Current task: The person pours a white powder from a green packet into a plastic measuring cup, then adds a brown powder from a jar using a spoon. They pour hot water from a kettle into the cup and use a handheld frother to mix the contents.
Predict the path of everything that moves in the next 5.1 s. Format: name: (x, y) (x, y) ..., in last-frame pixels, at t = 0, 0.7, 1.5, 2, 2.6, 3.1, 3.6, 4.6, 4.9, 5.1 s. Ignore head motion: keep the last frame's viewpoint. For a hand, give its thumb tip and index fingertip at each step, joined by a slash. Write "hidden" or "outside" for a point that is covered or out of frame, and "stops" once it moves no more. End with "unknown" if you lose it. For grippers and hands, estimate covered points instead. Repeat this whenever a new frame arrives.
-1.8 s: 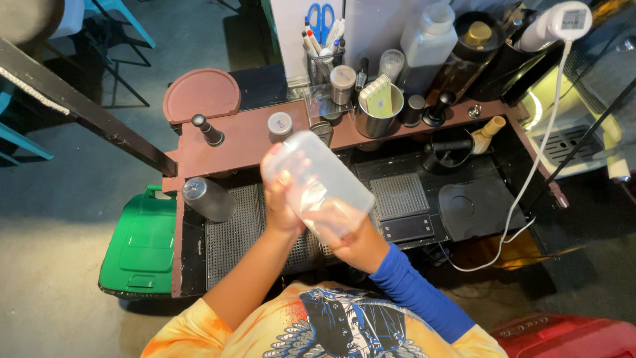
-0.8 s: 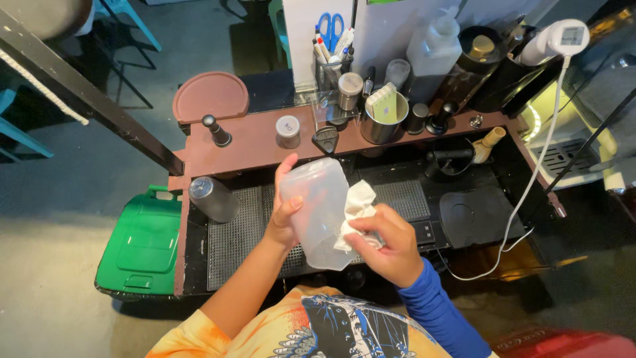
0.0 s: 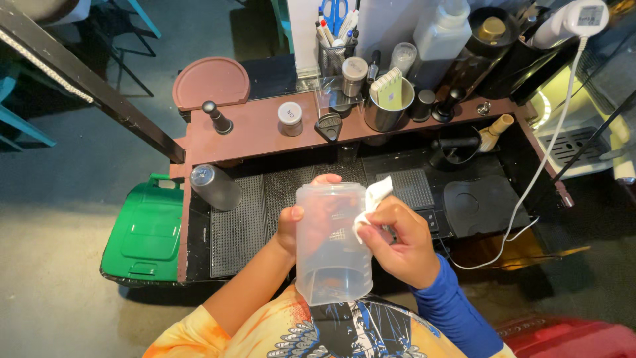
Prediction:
clear plastic measuring cup: (333, 242) (364, 206) (376, 203) (393, 224) (375, 234) (375, 228) (358, 211) (424, 172) (420, 174) (420, 174)
white paper tissue: (374, 204) (360, 220) (356, 207) (363, 197) (340, 212) (351, 218) (359, 222) (417, 178) stops
left hand: (299, 209)/(337, 177) (326, 207)/(329, 145) (374, 198)/(344, 151) (379, 226)/(364, 168) (346, 242)/(355, 174) (351, 256)/(348, 170) (327, 207)/(333, 162) (368, 233)/(363, 218) (380, 254)/(387, 219) (387, 255)/(394, 218)
right hand: (363, 231)/(371, 223) (379, 219)/(359, 201) (365, 220)/(358, 199) (371, 192)/(368, 183) (351, 217)/(340, 202) (349, 215)/(344, 190) (368, 223)/(356, 211) (416, 187)/(419, 180) (418, 189)/(414, 177) (416, 189)/(415, 177)

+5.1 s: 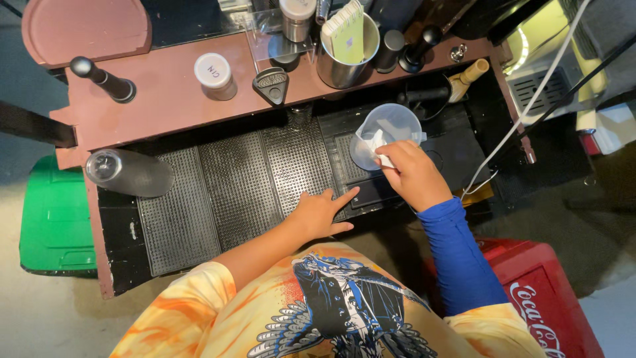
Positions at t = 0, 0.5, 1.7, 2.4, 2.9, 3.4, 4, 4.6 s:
white paper tissue: (381, 149) (430, 206) (96, 265) (37, 260) hidden hidden hidden hidden
green trash bin lid: (58, 217) (58, 217) (89, 210) (31, 201) (14, 211) (58, 226) stops
left hand: (349, 228)/(356, 187) (341, 235)/(343, 191) (82, 258)/(85, 256) (20, 252)/(40, 235) (74, 285)/(72, 276) (162, 325)/(159, 335) (310, 285)/(302, 283) (320, 168)/(316, 161)
right hand: (381, 164)/(379, 152) (446, 207)/(439, 206) (60, 323)/(58, 308) (34, 253)/(24, 234) (11, 260)/(5, 243) (260, 310)/(268, 307) (373, 300)/(369, 303) (367, 211)/(367, 210)

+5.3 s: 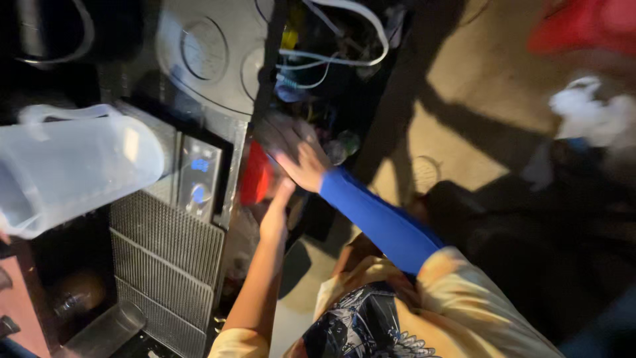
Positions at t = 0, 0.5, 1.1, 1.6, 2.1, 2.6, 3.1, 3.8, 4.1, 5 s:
clear jar of brown powder: (248, 179) (259, 334) outside outside outside outside outside outside outside outside
red jar lid: (255, 173) (245, 303) (120, 316) (67, 327) (76, 332) (71, 339) (65, 349) outside stops
left hand: (290, 183)/(276, 171) outside/(204, 312) outside outside/(45, 347) outside/(42, 352) outside outside outside outside outside
right hand: (274, 155)/(266, 125) (329, 338)/(313, 283) (115, 334)/(79, 279) (85, 350)/(47, 320) outside/(28, 313) (61, 349)/(10, 335) outside outside outside outside

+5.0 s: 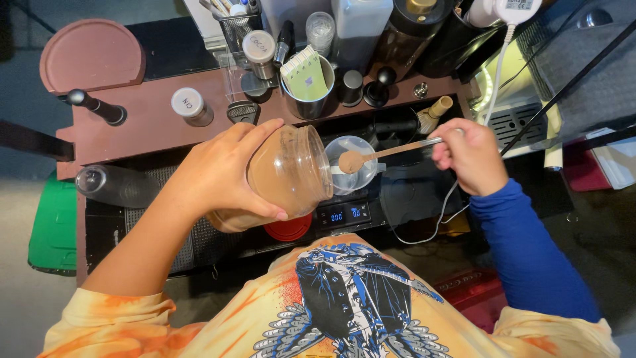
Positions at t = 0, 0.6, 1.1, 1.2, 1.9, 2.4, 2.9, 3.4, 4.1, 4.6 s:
clear jar of brown powder: (275, 176) (271, 177) (291, 179) (294, 179) (310, 173) (296, 173) (272, 183) (269, 181) (291, 173) (294, 170)
long black spoon: (393, 151) (361, 169) (343, 168) (341, 170) (367, 164) (374, 151) (370, 155) (355, 171) (346, 180) (359, 169)
left hand: (280, 220)/(278, 122) (278, 219)/(271, 123) (290, 226)/(300, 122) (290, 226)/(301, 122) (305, 218)/(311, 117) (296, 218)/(303, 116) (272, 225)/(273, 128) (274, 223)/(274, 125) (284, 219)/(300, 116) (289, 214)/(299, 113)
right hand: (441, 129)/(432, 136) (372, 173)/(373, 165) (364, 175)/(358, 166) (358, 174)/(353, 167) (383, 141)/(379, 152) (415, 128)/(409, 137) (405, 140)/(401, 147) (368, 178)/(368, 169) (357, 172)/(350, 176) (378, 150)/(370, 161)

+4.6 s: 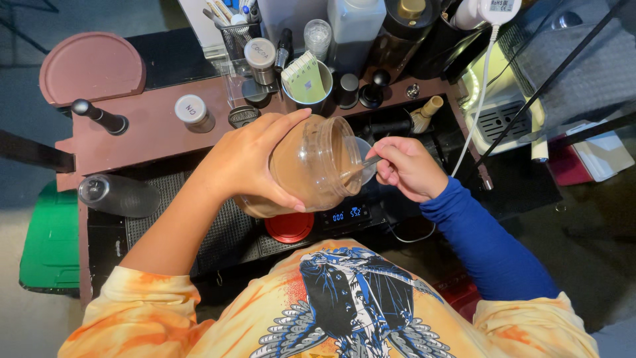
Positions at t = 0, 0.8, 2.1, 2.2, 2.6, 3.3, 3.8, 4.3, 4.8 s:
clear jar of brown powder: (303, 166) (287, 174) (286, 172) (296, 173) (304, 172) (296, 175) (275, 173) stops
long black spoon: (362, 166) (380, 145) (372, 163) (353, 169) (366, 175) (379, 149) (356, 179) (361, 170) (388, 152)
left hand: (299, 210)/(307, 112) (287, 215)/(300, 120) (283, 212)/(295, 116) (289, 212)/(304, 116) (297, 212)/(310, 114) (288, 212)/(302, 120) (271, 212)/(277, 120) (272, 214)/(278, 121) (274, 212)/(284, 119)
right hand: (379, 147)/(372, 158) (435, 127)/(426, 134) (423, 151)/(413, 150) (386, 164)/(376, 163) (382, 153)/(374, 166) (429, 130)/(418, 135) (385, 177)/(382, 173) (379, 179)/(379, 174) (438, 139)/(429, 143)

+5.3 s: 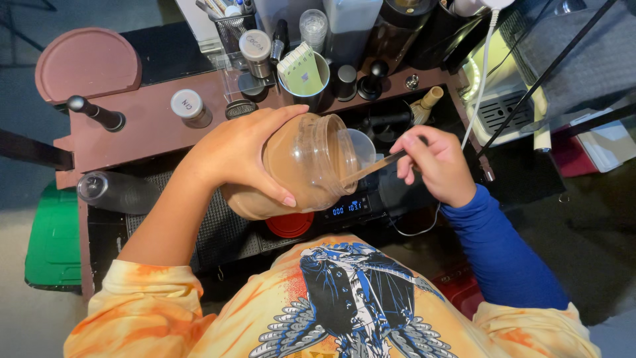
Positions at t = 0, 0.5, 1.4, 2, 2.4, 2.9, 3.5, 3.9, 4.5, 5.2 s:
clear jar of brown powder: (294, 165) (288, 169) (278, 169) (280, 170) (280, 171) (278, 169) (277, 169) (269, 171) (225, 210) (186, 227)
red jar lid: (290, 224) (290, 224) (290, 224) (290, 224) (290, 224) (290, 224) (290, 224) (290, 224) (269, 208) (251, 195)
long black spoon: (373, 168) (390, 139) (376, 153) (373, 160) (374, 159) (379, 154) (372, 158) (379, 150) (235, 209) (200, 223)
left hand: (288, 204)/(304, 106) (282, 206)/(299, 112) (272, 207)/(287, 113) (274, 208)/(288, 114) (272, 209)/(288, 115) (272, 209)/(286, 114) (272, 208)/(286, 112) (265, 210)/(272, 114) (223, 263)/(197, 170) (198, 270)/(143, 209)
right hand: (407, 139)/(396, 150) (453, 117)/(441, 124) (405, 143)/(398, 147) (405, 145)/(399, 151) (405, 144)/(400, 150) (413, 138)/(407, 145) (403, 145)/(399, 149) (421, 145)/(415, 148) (252, 222)/(228, 208) (238, 224)/(236, 163)

